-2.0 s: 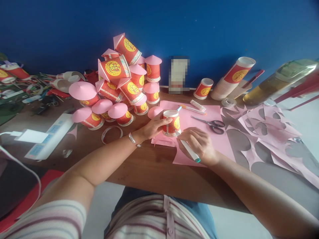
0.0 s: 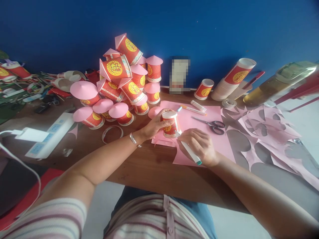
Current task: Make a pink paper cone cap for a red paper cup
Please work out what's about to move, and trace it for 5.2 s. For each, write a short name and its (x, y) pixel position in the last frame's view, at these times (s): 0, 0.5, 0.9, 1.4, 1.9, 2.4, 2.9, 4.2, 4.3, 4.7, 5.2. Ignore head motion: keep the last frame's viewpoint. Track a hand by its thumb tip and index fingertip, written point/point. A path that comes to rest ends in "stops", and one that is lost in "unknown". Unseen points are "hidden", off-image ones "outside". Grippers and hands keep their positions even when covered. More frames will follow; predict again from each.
red paper cup with yellow emblem: (170, 124) (171, 124) (171, 124) (171, 124) (170, 124) (171, 124) (170, 124) (170, 123) (169, 120) (167, 119) (164, 116)
white glue pen with green end: (190, 152) (189, 151) (190, 150) (189, 151) (190, 152) (188, 151) (189, 152) (191, 154) (190, 148) (192, 137) (186, 135)
left hand: (173, 121)/(174, 115) (173, 121)/(175, 116) (173, 121)/(175, 116) (173, 121)/(175, 116) (173, 121)/(174, 115) (174, 122)/(174, 115) (173, 122)/(174, 115) (172, 120)/(173, 112) (171, 116)/(171, 109) (166, 112)/(168, 108) (161, 107)/(166, 109)
right hand: (180, 141)/(178, 141) (180, 140)/(177, 141) (181, 139)/(178, 140) (181, 139)/(178, 141) (180, 140)/(177, 142) (180, 141)/(174, 140) (180, 140)/(177, 143) (181, 140)/(175, 140) (182, 139)/(175, 135) (183, 131)/(180, 124) (177, 132)/(175, 124)

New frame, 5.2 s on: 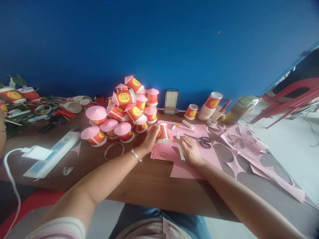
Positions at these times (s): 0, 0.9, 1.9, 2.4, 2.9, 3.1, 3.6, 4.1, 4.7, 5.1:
red paper cup with yellow emblem: (162, 133) (169, 134) (167, 132) (167, 133) (168, 133) (168, 135) (171, 140) stops
white glue pen with green end: (180, 149) (184, 152) (178, 116) (175, 114) (178, 117) (183, 126) (189, 138) (188, 136) (190, 134) (192, 129)
left hand: (160, 126)/(163, 127) (164, 128)/(169, 125) (168, 134)/(168, 125) (168, 135)/(168, 126) (169, 136)/(169, 127) (171, 139)/(170, 128) (174, 148)/(174, 130) (174, 150)/(175, 129) (163, 128)/(164, 121) (156, 135)/(162, 127)
right hand: (173, 147)/(171, 140) (177, 144)/(177, 145) (177, 116)/(173, 112) (177, 114)/(172, 109) (178, 115)/(173, 112) (180, 125)/(177, 119) (184, 134)/(181, 131) (184, 133)/(180, 131) (187, 131)/(185, 131) (189, 127)/(187, 126)

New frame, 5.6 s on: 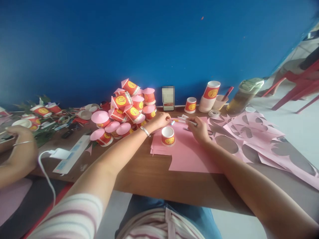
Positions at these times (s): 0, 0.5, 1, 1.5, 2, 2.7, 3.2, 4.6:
white glue pen with green end: (189, 121) (185, 121) (184, 121) (185, 120) (182, 120) (177, 123) stops
small blue and white pen cap: (172, 123) (170, 121) (170, 117) (172, 116) (173, 118) (174, 122) stops
left hand: (172, 122)/(170, 121) (169, 123)/(171, 121) (171, 120)/(171, 117) (174, 117)/(172, 115) (175, 119)/(173, 117) (144, 141)/(147, 136) (122, 150)/(126, 143) (148, 139)/(155, 135)
right hand: (186, 120)/(187, 121) (185, 122)/(184, 121) (185, 121)/(183, 121) (185, 120)/(183, 121) (185, 120)/(182, 123) (183, 127)/(182, 124) (182, 129)/(180, 126) (182, 128)/(180, 126)

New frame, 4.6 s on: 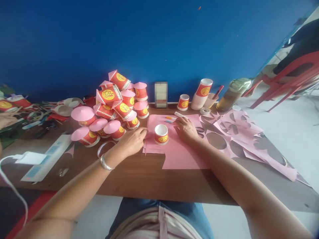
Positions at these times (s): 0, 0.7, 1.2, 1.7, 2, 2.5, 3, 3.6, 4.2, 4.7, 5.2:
small white glue bottle: (179, 115) (179, 113) (166, 116) (165, 117) (170, 115) (177, 112) (166, 118) (163, 118) stops
left hand: (140, 138)/(147, 134) (143, 133)/(149, 129) (163, 116)/(163, 111) (160, 116)/(159, 112) (163, 121)/(163, 115) (160, 123)/(161, 122) (162, 122)/(162, 116) (161, 118)/(161, 116) stops
right hand: (175, 126)/(172, 124) (179, 113)/(179, 113) (168, 114)/(168, 119) (162, 123)/(164, 122) (166, 117)/(169, 115) (176, 111)/(178, 113) (165, 119)/(167, 117) (169, 115)/(167, 120) (169, 114)/(169, 125) (168, 114)/(169, 126) (167, 116)/(170, 128)

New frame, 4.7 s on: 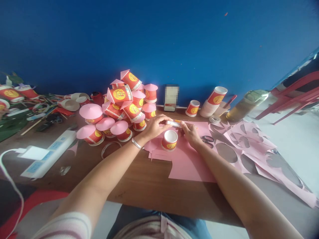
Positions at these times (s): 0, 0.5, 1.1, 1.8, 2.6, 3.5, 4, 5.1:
small white glue bottle: (173, 123) (172, 124) (189, 119) (189, 132) (191, 136) (191, 132) stops
left hand: (172, 125)/(172, 122) (170, 124)/(171, 122) (170, 129)/(172, 116) (177, 148)/(173, 135) (177, 148)/(173, 134) (177, 151)/(174, 135) (176, 153)/(175, 135) (178, 150)/(175, 136)
right hand: (180, 120)/(178, 132) (178, 122)/(179, 134) (194, 113)/(192, 119) (182, 134)/(184, 135) (182, 137)/(185, 138) (184, 133)/(186, 137) (183, 132)/(186, 136) (181, 132)/(185, 135)

